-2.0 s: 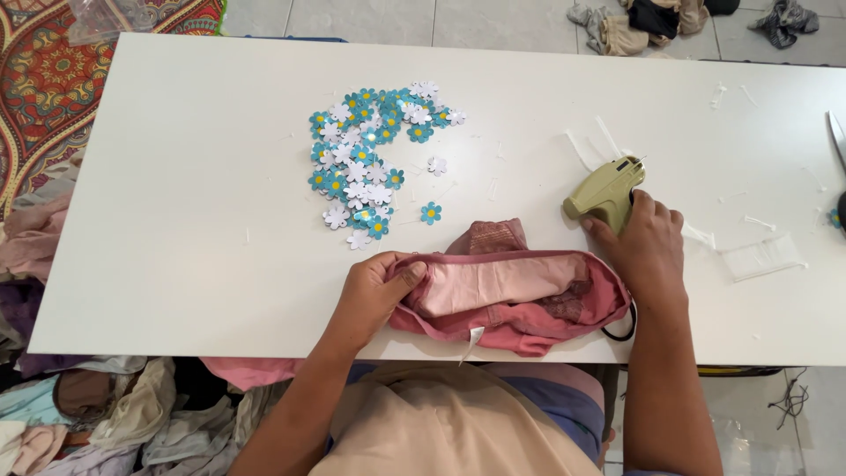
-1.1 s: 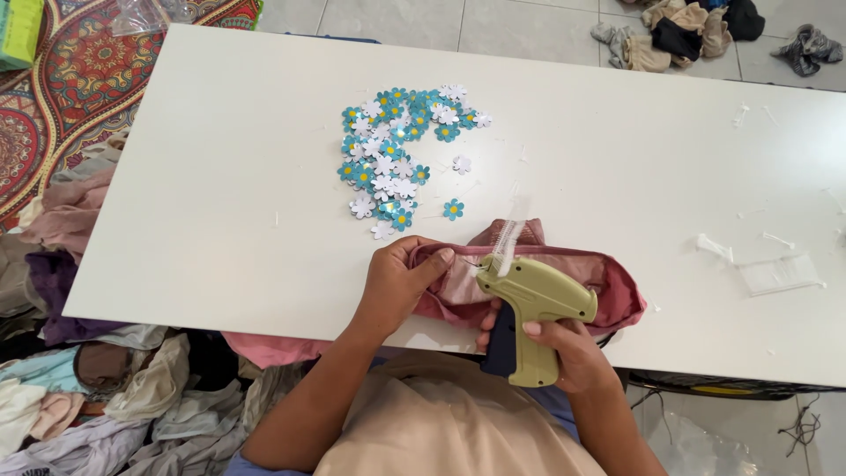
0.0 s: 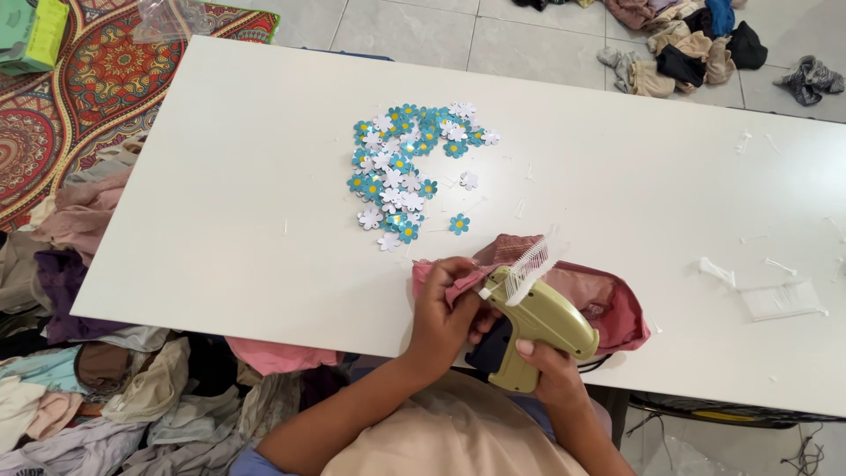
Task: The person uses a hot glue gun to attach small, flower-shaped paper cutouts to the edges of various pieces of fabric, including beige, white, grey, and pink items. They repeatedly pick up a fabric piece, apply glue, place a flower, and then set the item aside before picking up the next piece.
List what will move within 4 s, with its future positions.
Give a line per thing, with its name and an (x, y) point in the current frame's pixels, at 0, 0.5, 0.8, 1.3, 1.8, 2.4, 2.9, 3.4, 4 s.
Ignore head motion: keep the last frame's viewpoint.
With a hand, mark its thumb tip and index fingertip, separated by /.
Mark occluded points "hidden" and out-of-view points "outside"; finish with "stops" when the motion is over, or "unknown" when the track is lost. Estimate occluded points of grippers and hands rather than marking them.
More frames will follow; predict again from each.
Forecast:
pink underwear: (542, 288) (530, 283) (519, 279) (518, 281) (520, 280) (528, 278) (547, 277) (547, 276) (555, 277)
olive green tagging gun: (537, 324) (558, 321) (560, 310) (555, 309) (554, 309) (550, 309) (553, 311) (556, 309) (550, 319)
blue paper flower: (408, 231) (408, 231) (408, 231) (408, 231) (415, 219) (470, 231) (492, 246) (497, 255) hidden
left hand: (475, 290)/(475, 273) (516, 332)/(503, 266) (411, 199)/(415, 184) (414, 205)/(419, 183) (417, 215)/(410, 211) (459, 239)/(476, 227) (490, 240)/(496, 240) (496, 262)/(498, 258) (492, 274)/(499, 256)
right hand: (519, 345)/(493, 313) (535, 343)/(527, 304) (553, 350)/(544, 311) (555, 333)/(548, 307) (561, 324)/(555, 299) (563, 330)/(558, 305) (548, 318)/(544, 288) (536, 324)/(533, 294) (532, 327)/(535, 295)

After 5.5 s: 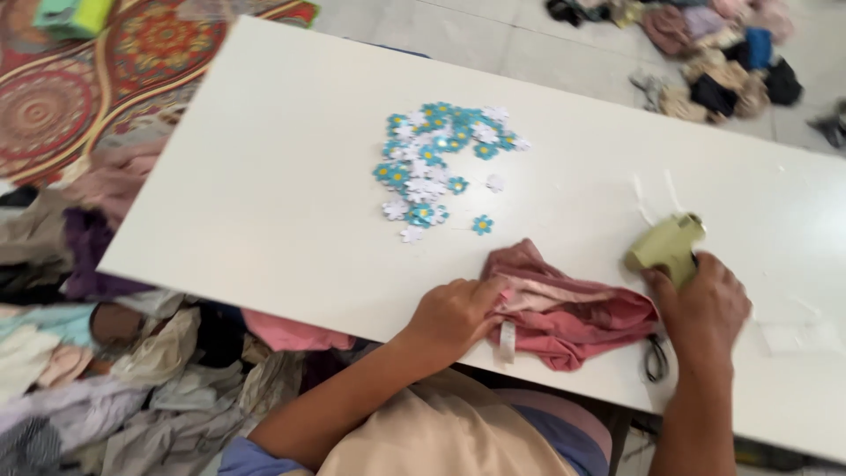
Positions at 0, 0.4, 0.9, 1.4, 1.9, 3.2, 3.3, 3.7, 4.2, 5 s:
pink underwear: (562, 312) (313, 245) (99, 165) (116, 178) stops
olive green tagging gun: (668, 249) (667, 261) (667, 261) (667, 261) (667, 261) (667, 261) (667, 261) (667, 261) (667, 261) (707, 265)
cream lace underwear: (159, 350) (159, 350) (159, 350) (182, 356) (156, 360) (510, 287) (510, 287) (514, 284) (526, 301) (524, 301)
left hand: (497, 318)/(502, 278) (164, 281)/(155, 255) (33, 194)/outside (209, 374)/(196, 371) (120, 308)/(117, 289) (453, 359)/(457, 344) (452, 346)/(460, 327) (433, 303)/(433, 300) (458, 289)/(469, 281) (470, 298)/(472, 290)
right hand: (652, 273)/(699, 263) (601, 277)/(635, 254) (494, 302)/(494, 282) (491, 304)/(493, 284) (466, 323)/(459, 299) (600, 337)/(605, 339) (597, 336)/(603, 322) (610, 331)/(620, 325) (626, 316)/(637, 346) (687, 296)/(703, 264)

